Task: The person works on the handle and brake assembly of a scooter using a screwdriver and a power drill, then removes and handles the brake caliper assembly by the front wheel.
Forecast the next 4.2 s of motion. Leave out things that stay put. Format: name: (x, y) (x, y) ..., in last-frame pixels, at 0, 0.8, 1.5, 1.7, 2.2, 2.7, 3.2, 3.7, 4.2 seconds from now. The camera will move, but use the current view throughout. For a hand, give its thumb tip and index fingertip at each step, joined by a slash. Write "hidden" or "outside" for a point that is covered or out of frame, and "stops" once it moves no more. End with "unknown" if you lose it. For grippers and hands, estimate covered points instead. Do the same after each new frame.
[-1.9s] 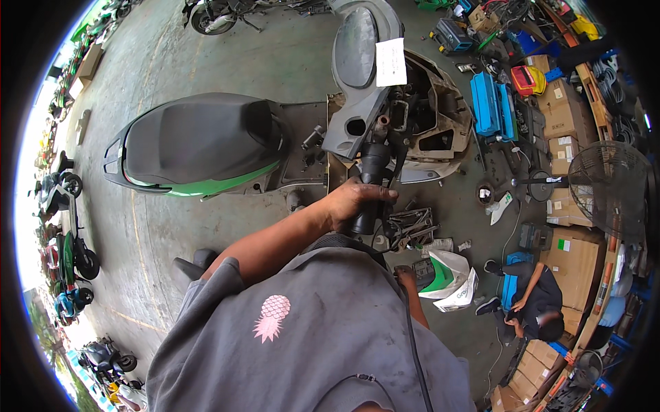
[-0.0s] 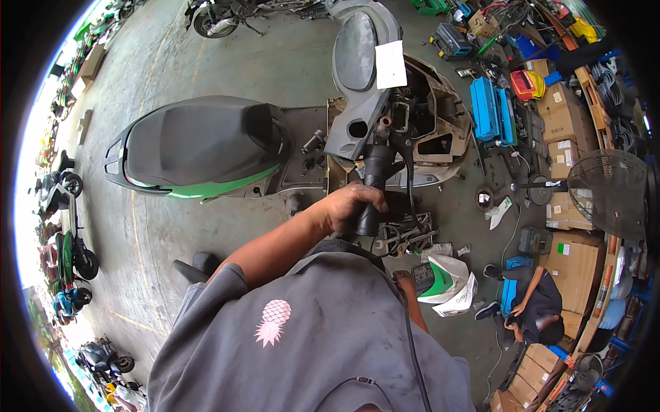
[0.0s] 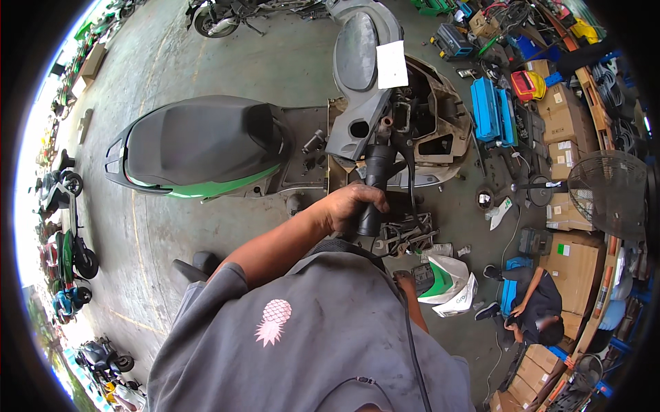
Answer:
black brake lever: (410, 177) (410, 177) (438, 176) (436, 178) (423, 178) (437, 180) (423, 180) (435, 178) (423, 180)
left hand: (381, 204)/(385, 206) (387, 202)/(388, 208) (419, 184)/(411, 174) (417, 182)/(408, 174) (414, 186)/(412, 183) (419, 189)/(416, 175) (415, 182)/(416, 189) stops
right hand: (394, 272)/(395, 273) (399, 257)/(399, 259) (454, 219)/(440, 219) (457, 220)/(440, 219) (450, 221)/(432, 228) (448, 221)/(432, 235) (431, 224)/(417, 239) (450, 219)/(435, 231) (443, 226)/(424, 230)

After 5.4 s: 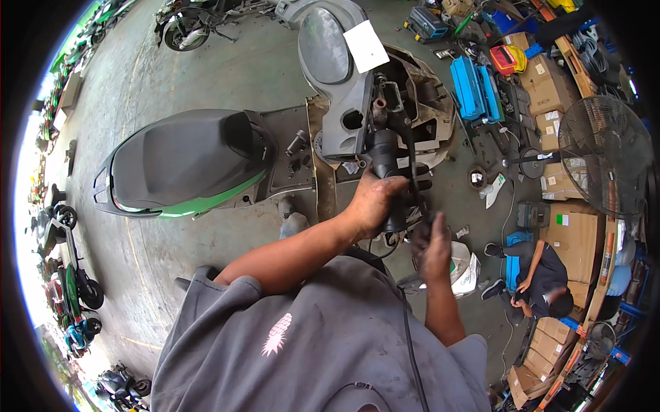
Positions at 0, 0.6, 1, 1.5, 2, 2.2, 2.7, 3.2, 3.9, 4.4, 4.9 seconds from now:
black brake lever: (414, 173) (405, 173) (416, 173) (416, 173) (416, 173) (416, 173) (401, 172) (448, 152) (448, 152) hidden hidden
left hand: (400, 181)/(402, 187) (401, 186)/(400, 181) (401, 191)/(401, 193) (397, 192)/(395, 193) (390, 192)/(389, 187) (397, 193)/(399, 193) (403, 191)/(404, 193) (364, 198)/(377, 198) (257, 153)/(265, 152) (301, 266)/(315, 264) unknown
right hand: (448, 210)/(431, 226) (489, 212)/(468, 213) (483, 215)/(465, 213) (491, 198)/(474, 197) (486, 200)/(470, 200) (480, 206)/(466, 205) (463, 220)/(458, 221) (450, 199)/(452, 192) (435, 182)/(465, 176) outside (267, 378)/(277, 376)

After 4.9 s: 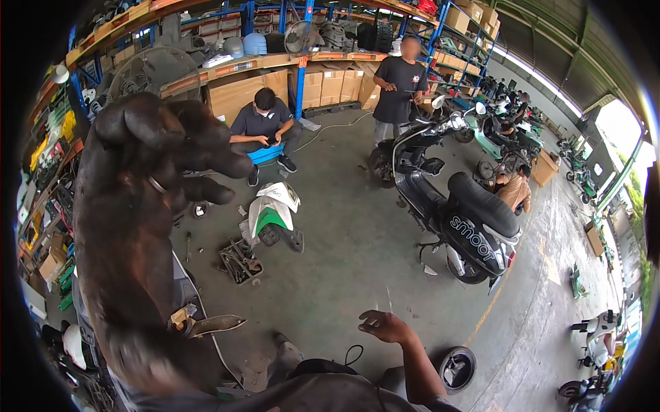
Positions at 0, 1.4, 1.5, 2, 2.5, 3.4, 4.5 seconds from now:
left hand: (226, 316)/(197, 179) (183, 216)/(171, 210) (202, 265)/(197, 267) (231, 280)/(236, 289) (170, 249)/(174, 257) (129, 276)/(134, 280) (138, 312)/(138, 296)
right hand: (365, 326)/(367, 318) (298, 227)/(301, 230) (288, 218)/(291, 220) (259, 192)/(262, 194) (176, 180)/(178, 181) (96, 246)/(98, 244) (104, 397)/(105, 397)

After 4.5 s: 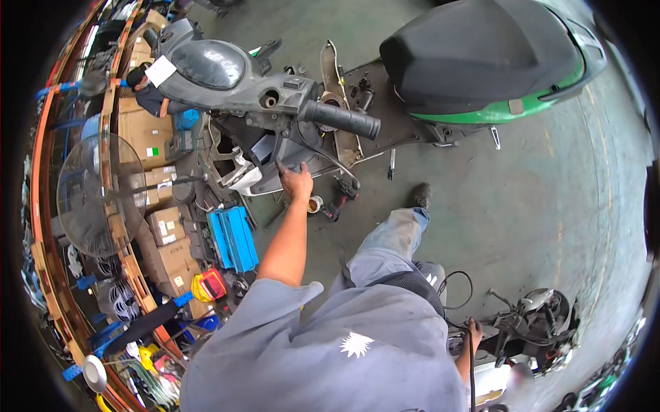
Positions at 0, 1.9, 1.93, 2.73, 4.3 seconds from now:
folded white printed paper: (262, 147) (285, 141) (285, 142) (369, 245) hidden
left hand: (303, 161)/(279, 157) (339, 190)/(323, 190) (326, 182)/(310, 183) (366, 248)/(358, 248) (298, 159)/(292, 157)
right hand: (470, 319)/(468, 319) (305, 148)/(296, 144) (311, 153)/(302, 148) (273, 158)/(270, 154) (410, 140)/(407, 133)

